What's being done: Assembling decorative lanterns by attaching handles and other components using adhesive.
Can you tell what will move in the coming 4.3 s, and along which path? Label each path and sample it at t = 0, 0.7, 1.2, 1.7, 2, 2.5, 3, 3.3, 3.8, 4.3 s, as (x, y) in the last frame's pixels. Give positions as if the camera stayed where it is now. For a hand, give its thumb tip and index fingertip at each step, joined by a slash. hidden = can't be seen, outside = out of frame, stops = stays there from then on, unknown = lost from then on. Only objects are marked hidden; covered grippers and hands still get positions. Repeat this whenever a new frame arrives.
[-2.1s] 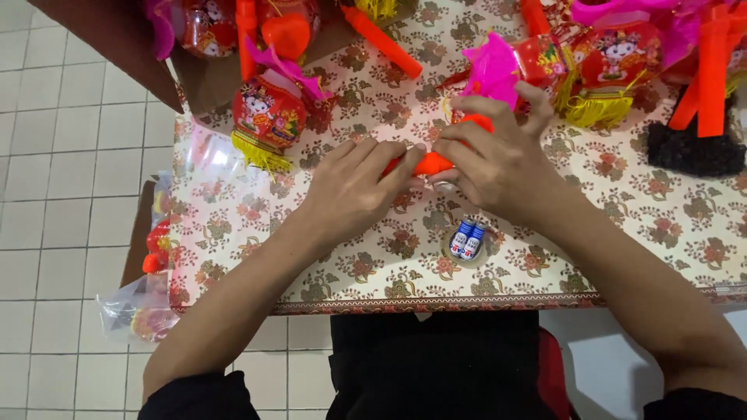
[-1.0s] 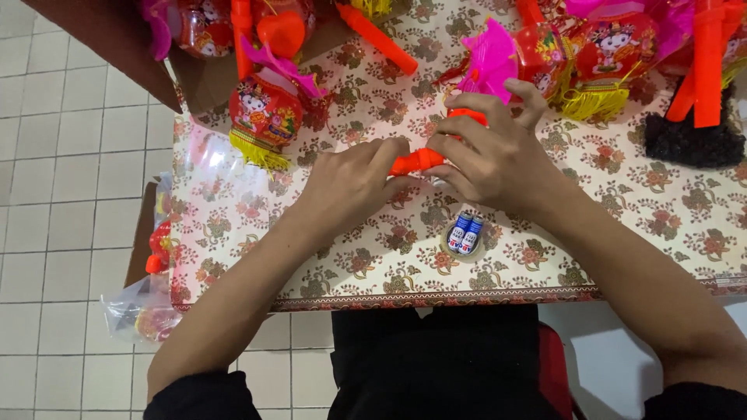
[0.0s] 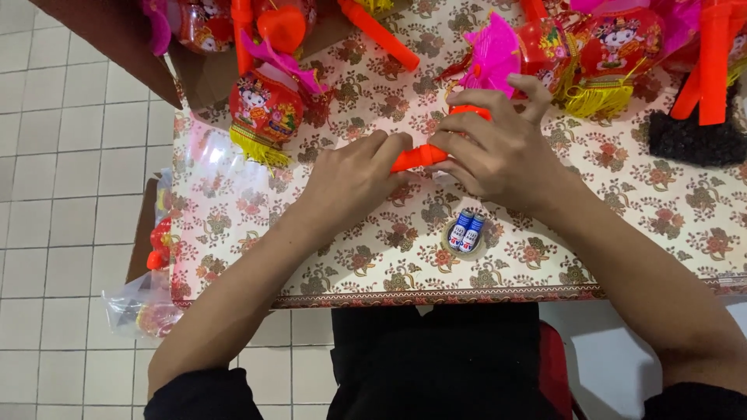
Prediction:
orange lantern handle tube: (399, 162) (406, 159) (407, 161) (396, 155) (388, 159) (387, 164) (389, 168) (396, 178) (397, 173) (402, 178)
blue and white AA battery: (460, 230) (460, 230) (460, 230) (460, 230) (460, 230) (460, 230) (460, 228) (460, 222) (426, 168) (428, 173)
left hand: (420, 176)/(399, 150) (417, 167)/(407, 149) (422, 174)/(414, 140) (415, 163)/(406, 143) (412, 160)/(392, 152) (409, 165)/(384, 165) (397, 172)/(399, 157) (402, 182)/(410, 160) (404, 182)/(414, 159) (412, 182)/(421, 168)
right hand: (427, 153)/(438, 144) (436, 144)/(444, 146) (437, 137)/(448, 148) (443, 165)/(441, 141) (443, 159)/(437, 136) (472, 166)/(483, 130) (475, 235)/(466, 220) (477, 226)/(470, 219) (441, 185)/(448, 161) (443, 187)/(436, 163)

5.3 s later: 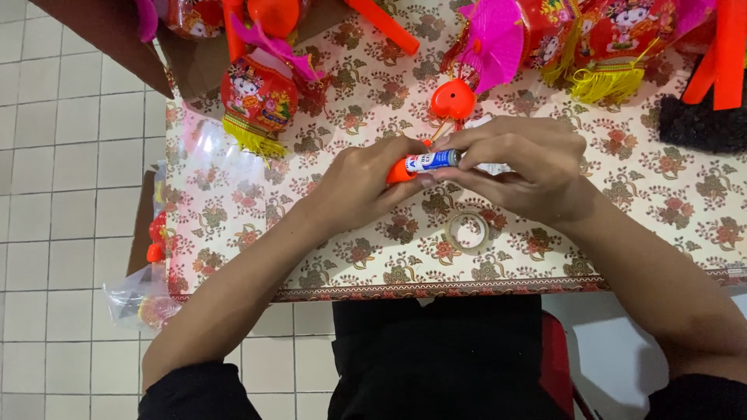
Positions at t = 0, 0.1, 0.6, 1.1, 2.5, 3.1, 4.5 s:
orange lantern handle tube: (398, 171) (397, 167) (379, 147) (396, 145) (392, 158) (396, 146) (404, 149)
orange handle cap on yellow cord: (426, 142) (426, 142) (413, 153) (419, 144) (427, 157) (437, 147) (442, 151)
left hand: (430, 182)/(424, 153) (430, 194)/(422, 149) (394, 143)/(379, 164) (402, 157)/(404, 142) (413, 167)/(416, 151) (398, 136)/(377, 141) (406, 155)/(399, 143)
right hand: (437, 182)/(459, 166) (437, 183)/(452, 168) (422, 169)/(407, 134) (427, 149)/(429, 130) (422, 166)/(436, 150) (434, 149)/(444, 135) (430, 152)/(441, 141)

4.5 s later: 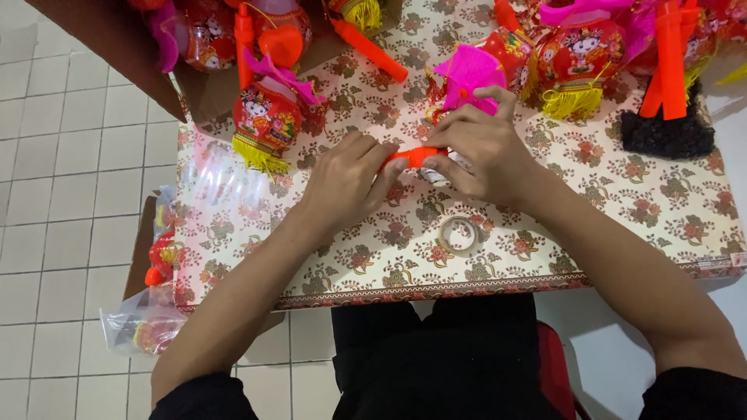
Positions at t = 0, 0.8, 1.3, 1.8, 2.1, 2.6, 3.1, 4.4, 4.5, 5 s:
orange lantern handle tube: (399, 160) (394, 158) (391, 163) (390, 160) (391, 159) (395, 159) (364, 119) (345, 98) (348, 97) (355, 113)
red lantern with pink top and yellow tassel: (498, 63) (498, 63) (498, 63) (498, 63) (498, 63) (498, 63) (506, 69) (493, 75) (492, 72) (471, 79)
orange handle cap on yellow cord: (433, 155) (434, 149) (433, 147) (433, 144) (428, 150) (428, 151) (396, 103) (356, 70) (359, 71) (368, 82)
left hand: (402, 164)/(395, 155) (403, 175)/(394, 143) (417, 179)/(387, 160) (411, 169)/(394, 158) (409, 171)/(392, 159) (413, 173)/(394, 162) (368, 125)/(357, 111) (334, 109)/(361, 109) (339, 107)/(366, 110) (351, 128)/(368, 114)
right hand: (423, 161)/(432, 152) (427, 153)/(433, 143) (428, 147)/(434, 141) (427, 144)/(432, 136) (435, 140)/(437, 145) (435, 139)/(436, 143) (485, 87)/(469, 72) (452, 103)/(540, 48) (455, 100)/(543, 44) (439, 112)/(504, 44)

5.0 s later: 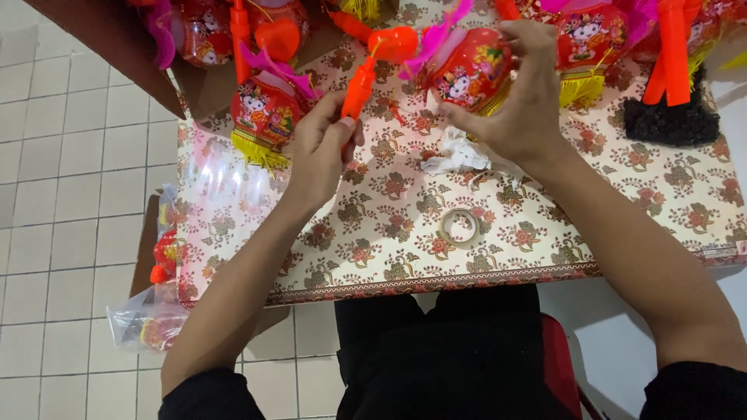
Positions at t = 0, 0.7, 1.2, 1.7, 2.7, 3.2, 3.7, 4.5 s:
orange lantern handle tube: (353, 105) (402, 162) (413, 181) (420, 184) (417, 192) (412, 186) (410, 176) (403, 169)
red lantern with pink top and yellow tassel: (469, 68) (456, 77) (468, 88) stops
orange handle cap on yellow cord: (365, 73) (412, 122) (433, 143) (425, 144) (424, 149) (425, 143) (423, 143) (419, 138)
left hand: (348, 121)/(366, 106) (415, 167)/(412, 144) (422, 182)/(426, 161) (430, 189)/(422, 168) (432, 195)/(413, 173) (418, 180)/(421, 186) (416, 177)/(418, 175) (426, 182)/(423, 148)
right hand: (438, 103)/(502, 31) (441, 117)/(455, 126) (416, 163)/(440, 153) (413, 164)/(438, 157) (416, 162)/(428, 155) (423, 159)/(408, 144) (420, 158)/(407, 147) (413, 158)/(407, 133)

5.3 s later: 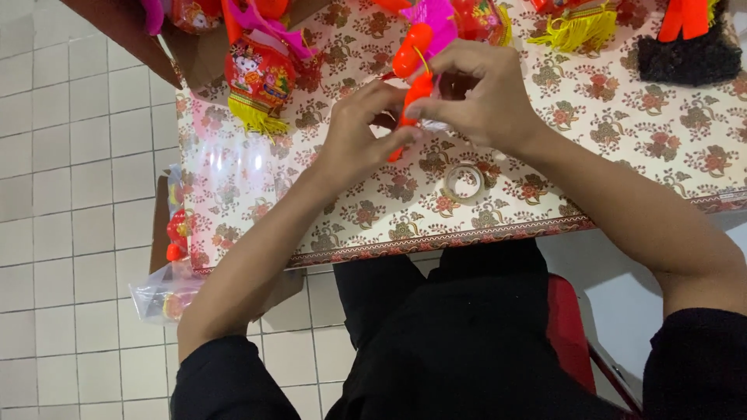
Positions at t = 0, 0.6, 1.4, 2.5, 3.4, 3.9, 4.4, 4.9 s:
orange lantern handle tube: (405, 126) (374, 123) (390, 118) (419, 121) (399, 60) (384, 100) (397, 76) (417, 102)
red lantern with pink top and yellow tassel: (467, 20) (467, 20) (467, 20) (467, 20) (467, 20) (467, 20) (467, 20) outside
orange handle cap on yellow cord: (421, 86) (424, 58) hidden hidden (421, 105) (421, 105) (421, 105) (474, 58)
blue and white AA battery: hidden hidden hidden hidden (451, 77) (472, 171) (466, 175) (466, 175)
blue and white AA battery: hidden (393, 93) (412, 111) (456, 182) stops
left hand: (423, 134)/(416, 109) (377, 96)/(402, 109) (413, 121)/(416, 118) (421, 137)/(431, 101) (405, 69)/(397, 45) (396, 119)/(371, 108) (441, 104)/(417, 88) (450, 109)/(450, 79)
right hand: (404, 107)/(415, 90) (423, 66)/(414, 50) (416, 118)/(413, 106) (431, 126)/(431, 115) (465, 74)/(450, 69) (481, 164)/(465, 158) (444, 119)/(447, 117) (447, 104)/(447, 93)

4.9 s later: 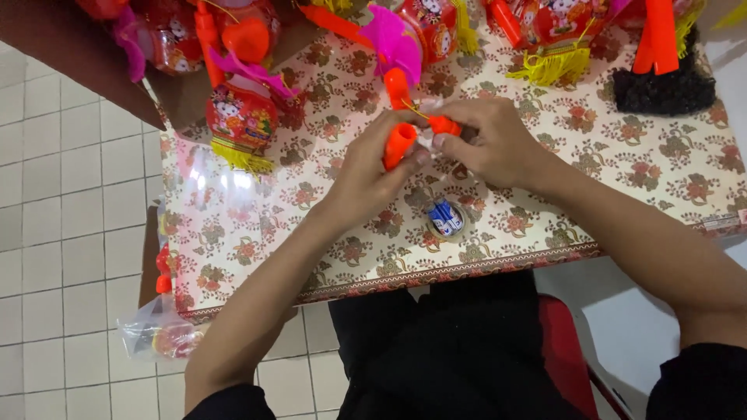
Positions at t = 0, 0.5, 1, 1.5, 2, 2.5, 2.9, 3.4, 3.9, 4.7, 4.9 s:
orange lantern handle tube: (398, 146) (420, 148) (413, 145) (412, 149) (407, 147) (410, 151) (409, 150) (412, 149) (414, 139) (327, 94) (316, 91)
red lantern with pink top and yellow tassel: (423, 29) (428, 23) (423, 26) (422, 29) (425, 28) (424, 29) (428, 32) (428, 34) (424, 34) (387, 82) (390, 88)
orange handle cap on yellow cord: (444, 125) (453, 109) (442, 116) (445, 108) (449, 105) (446, 112) (454, 110) (457, 110) (453, 103) (318, 68) (310, 63)
left hand: (431, 153)/(429, 123) (429, 154)/(429, 159) (431, 154)/(433, 138) (433, 163)/(415, 134) (430, 156)/(408, 134) (439, 163)/(411, 147) (439, 169)/(408, 145) (412, 132)/(402, 155) (424, 150)/(406, 129) (398, 123)/(330, 70) (381, 107)/(324, 51)
right hand: (429, 144)/(429, 132) (442, 127)/(432, 108) (437, 138)/(430, 114) (440, 127)/(449, 117) (438, 127)/(438, 115) (433, 143)/(432, 121) (435, 141)/(441, 121) (436, 133)/(440, 129) (441, 129)/(440, 117) (431, 135)/(413, 77) (432, 140)/(416, 84)

